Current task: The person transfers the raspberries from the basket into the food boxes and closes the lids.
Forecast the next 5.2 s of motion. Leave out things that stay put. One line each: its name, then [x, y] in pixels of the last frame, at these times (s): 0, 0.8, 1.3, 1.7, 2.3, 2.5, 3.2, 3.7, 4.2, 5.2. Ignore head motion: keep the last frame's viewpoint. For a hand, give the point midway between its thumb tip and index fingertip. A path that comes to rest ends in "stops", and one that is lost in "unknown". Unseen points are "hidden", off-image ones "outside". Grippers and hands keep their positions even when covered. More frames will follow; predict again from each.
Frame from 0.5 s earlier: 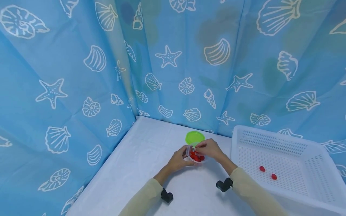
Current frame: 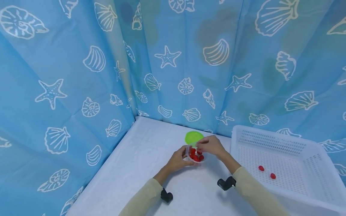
red raspberry: [273, 176] [273, 176] [273, 176] [273, 176] [272, 176] [271, 177] [265, 171] [252, 160] [243, 150] [214, 144]
right hand: [198, 143] [243, 137] [260, 155] [270, 167] [268, 173] [267, 173] [261, 167] [249, 157] [242, 147] [214, 142]

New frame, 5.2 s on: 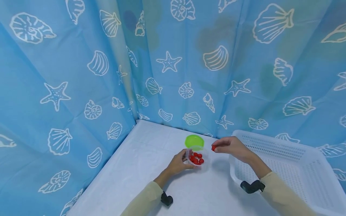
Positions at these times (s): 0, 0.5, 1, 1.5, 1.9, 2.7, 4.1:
red raspberry: [214, 148] [203, 153] [200, 155] [199, 156] hidden hidden hidden
right hand: [214, 146] [205, 150] [201, 153] [200, 153] [216, 143] [248, 150] [255, 170]

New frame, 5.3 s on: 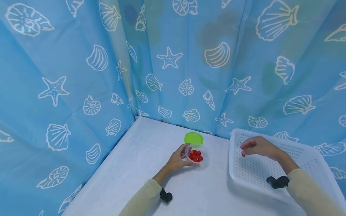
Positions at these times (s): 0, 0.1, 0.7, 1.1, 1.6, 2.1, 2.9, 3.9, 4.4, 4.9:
red raspberry: [243, 154] [241, 152] [221, 142] [209, 143] [200, 148] [196, 150] [194, 152] hidden hidden hidden
left hand: [194, 151] [194, 151] [195, 151] [195, 151] [194, 151] [194, 151] [194, 151] [184, 133] [185, 131] [187, 131]
right hand: [240, 148] [239, 146] [221, 137] [209, 138] [200, 143] [197, 146] [197, 148] [206, 131] [208, 134] [206, 135]

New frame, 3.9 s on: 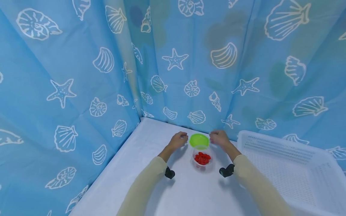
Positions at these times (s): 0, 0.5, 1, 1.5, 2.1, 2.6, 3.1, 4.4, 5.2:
green round lid: [200, 142] [200, 141] [201, 139] [199, 133] [201, 132] [206, 135] [208, 139] [207, 140] [204, 154]
left hand: [190, 135] [191, 133] [192, 132] [191, 130] [194, 127] [197, 128] [200, 135] [199, 138] [196, 146]
right hand: [212, 133] [213, 136] [212, 137] [210, 130] [213, 126] [216, 128] [218, 133] [217, 137] [215, 148]

